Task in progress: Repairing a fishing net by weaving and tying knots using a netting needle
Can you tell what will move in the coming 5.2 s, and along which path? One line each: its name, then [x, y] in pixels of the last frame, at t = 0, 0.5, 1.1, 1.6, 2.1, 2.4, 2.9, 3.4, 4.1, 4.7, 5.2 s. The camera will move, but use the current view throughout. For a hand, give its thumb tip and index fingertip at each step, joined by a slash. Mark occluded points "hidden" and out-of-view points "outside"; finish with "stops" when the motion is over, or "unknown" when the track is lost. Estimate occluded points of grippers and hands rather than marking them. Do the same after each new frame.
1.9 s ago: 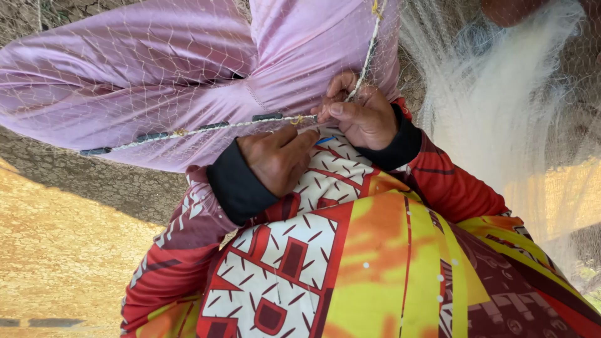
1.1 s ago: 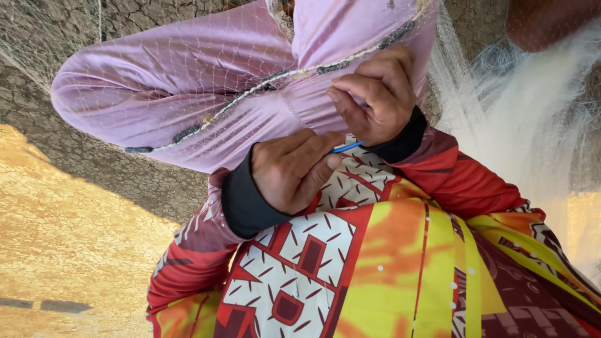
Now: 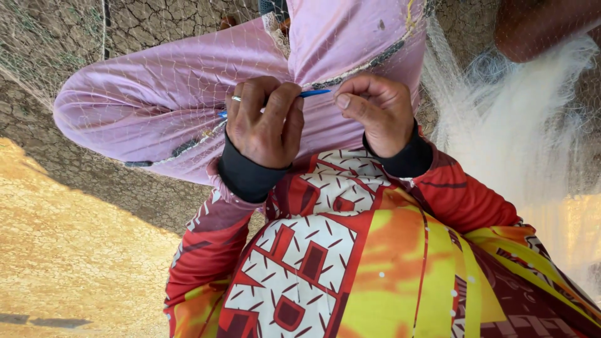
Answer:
blue netting needle: [302, 95] [340, 89] [267, 151] [332, 192] [341, 224] [341, 250] [317, 227] [289, 206] [309, 119] [326, 115] [337, 122]
fishing net with weighted rope: [286, 80] [269, 94] [275, 95] [274, 94] [277, 90] [281, 99] [256, 136] [258, 130] [262, 82] [247, 84] [251, 79]
left hand: [300, 99]/[301, 89] [341, 109]/[344, 74] [279, 150]/[292, 138] [322, 192]/[336, 178] [332, 217]/[348, 207] [336, 239]/[355, 232] [309, 227]/[327, 217] [286, 205]/[301, 184] [293, 114]/[285, 111] [307, 108]/[295, 109] [322, 113]/[307, 113]
right hand: [335, 100]/[336, 99] [328, 99]/[335, 101] [326, 98]/[329, 94] [329, 101]/[329, 97] [353, 125]/[342, 81] [362, 98]/[348, 71] [342, 129]/[322, 120] [352, 106]/[331, 100] [363, 128]/[361, 113] [366, 124]/[365, 118] [368, 129]/[366, 121]

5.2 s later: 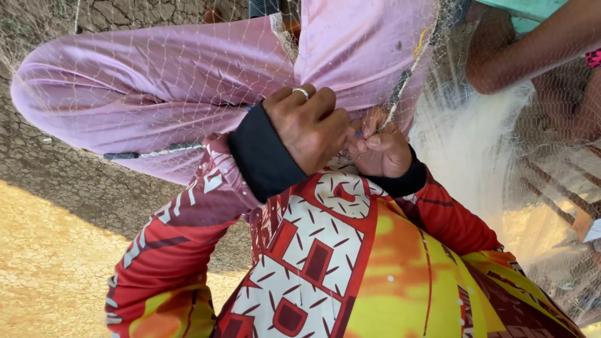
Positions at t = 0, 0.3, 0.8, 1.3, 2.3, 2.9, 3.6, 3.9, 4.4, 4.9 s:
blue netting needle: [357, 133] [337, 141] [354, 139] [390, 149] [294, 165] [334, 180] [412, 112] [302, 113] [338, 117] [376, 271]
fishing net with weighted rope: [268, 80] [275, 79] [277, 76] [270, 100] [301, 121] [304, 120] [208, 108] [219, 119] [234, 115] [302, 120]
left hand: [342, 123]/[329, 122] [343, 141]/[335, 130] [343, 130]/[330, 122] [372, 154]/[379, 144] [280, 165]/[290, 148] [330, 187]/[346, 163] [404, 104]/[378, 68] [331, 110]/[326, 104] [347, 117]/[347, 100] [388, 253]/[383, 253]
right hand: [371, 143]/[371, 135] [366, 140]/[369, 134] [367, 136]/[369, 129] [374, 136]/[356, 123] [362, 133]/[362, 124] [355, 140]/[357, 128] [366, 123]/[366, 122] [367, 122]/[367, 123] [367, 121]/[369, 128] [357, 122]/[353, 123]

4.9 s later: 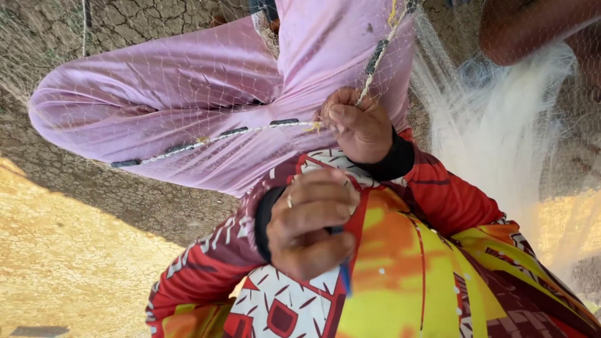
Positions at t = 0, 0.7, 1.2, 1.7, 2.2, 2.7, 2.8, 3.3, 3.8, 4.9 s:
blue netting needle: [342, 263] [247, 160] [236, 70] [261, 133] [351, 196] [307, 132] [307, 128] [308, 131] [306, 130] [291, 131]
fishing net with weighted rope: [280, 116] [281, 117] [287, 118] [290, 112] [281, 122] [240, 130] [241, 130] [237, 129] [237, 129] [240, 124]
left hand: [357, 243]/[347, 244] [278, 154]/[284, 155] [258, 62]/[262, 59] [277, 132]/[283, 124] [356, 199]/[360, 181] [297, 138]/[301, 128] [299, 134]/[301, 126] [298, 136]/[301, 128] [293, 136]/[298, 129] [276, 140]/[287, 124]
right hand: [336, 111]/[333, 113] [328, 126]/[324, 115] [336, 122]/[330, 121] [335, 128]/[333, 115] [334, 139]/[346, 113] [367, 110]/[359, 122] [368, 111]/[359, 121] [361, 108]/[352, 123] [364, 100]/[354, 122] [368, 100]/[356, 117]

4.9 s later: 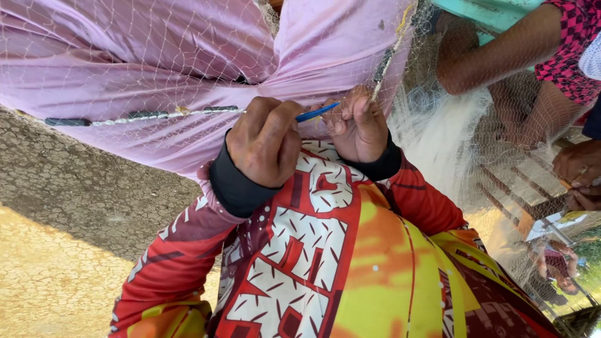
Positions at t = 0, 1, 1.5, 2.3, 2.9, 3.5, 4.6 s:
blue netting needle: [310, 115] [367, 109] [372, 159] [299, 156] [318, 106] [312, 131] [294, 87]
fishing net with weighted rope: [230, 103] [254, 102] [281, 107] [286, 100] [253, 93] [284, 100] [245, 101]
left hand: [290, 122]/[307, 107] [355, 118]/[367, 100] [381, 183]/[390, 173] [295, 164]/[307, 152] [333, 113]/[333, 106] [310, 128]/[312, 117] [332, 94]/[329, 95]
right hand: [368, 103]/[352, 118] [365, 102]/[351, 119] [358, 97]/[337, 111] [335, 121]/[325, 101] [335, 120]/[329, 105] [326, 109]/[321, 104] [344, 117]/[340, 112]

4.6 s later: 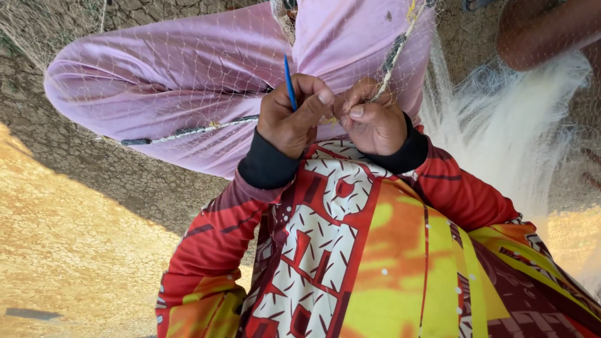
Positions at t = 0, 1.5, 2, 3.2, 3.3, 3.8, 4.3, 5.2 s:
blue netting needle: [291, 91] [367, 188] [408, 238] [331, 119] [337, 115] [310, 229] [350, 149] [358, 153]
fishing net with weighted rope: [249, 111] [290, 107] [291, 109] [243, 113] [246, 112] [291, 103] [297, 113] [298, 110]
left hand: [329, 93]/[328, 94] [366, 183]/[385, 171] [393, 245]/[404, 250] [315, 127]/[323, 114] [327, 130]/[333, 105] [308, 230]/[320, 216] [333, 151]/[338, 144] [341, 157]/[349, 144]
right hand: [351, 113]/[347, 108] [344, 107]/[343, 114] [353, 112]/[343, 106] [363, 101]/[361, 110] [365, 105]/[362, 110] [351, 107]/[347, 104] [357, 117]/[348, 108] [358, 126]/[351, 118]

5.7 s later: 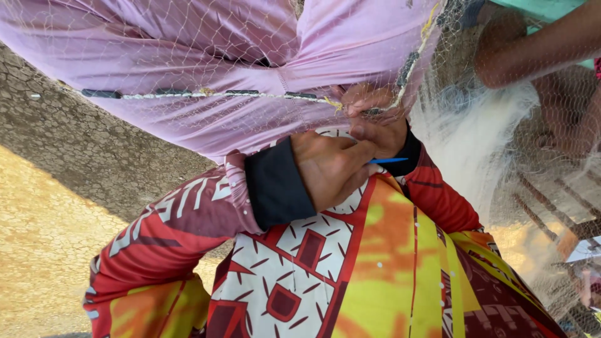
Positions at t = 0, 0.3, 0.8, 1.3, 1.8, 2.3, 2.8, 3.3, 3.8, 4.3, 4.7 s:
blue netting needle: [381, 161] [381, 124] [311, 97] [386, 97] [301, 148] [343, 172] [356, 179] [309, 122] [340, 105] [346, 99] [325, 104]
fishing net with weighted rope: [286, 90] [285, 90] [305, 66] [282, 83] [303, 87] [300, 89] [302, 98] [308, 107] [242, 90] [246, 90] [264, 90]
left hand: [372, 172]/[371, 156] [342, 110]/[371, 86] [325, 109]/[339, 84] [387, 104]/[388, 78] [309, 159]/[314, 147] [331, 169]/[348, 155] [345, 174]/[357, 166] [310, 109]/[327, 87] [340, 118]/[338, 117] [347, 121]/[351, 120] [334, 116]/[338, 117]
right hand: [352, 129]/[356, 108] [364, 110]/[355, 104] [371, 109]/[368, 108] [371, 106]/[362, 103] [362, 103]/[357, 103] [356, 109]/[354, 111] [355, 124]/[349, 124] [373, 106]/[351, 90] [384, 120]/[371, 101] [383, 128]/[381, 112] [385, 121]/[374, 104]

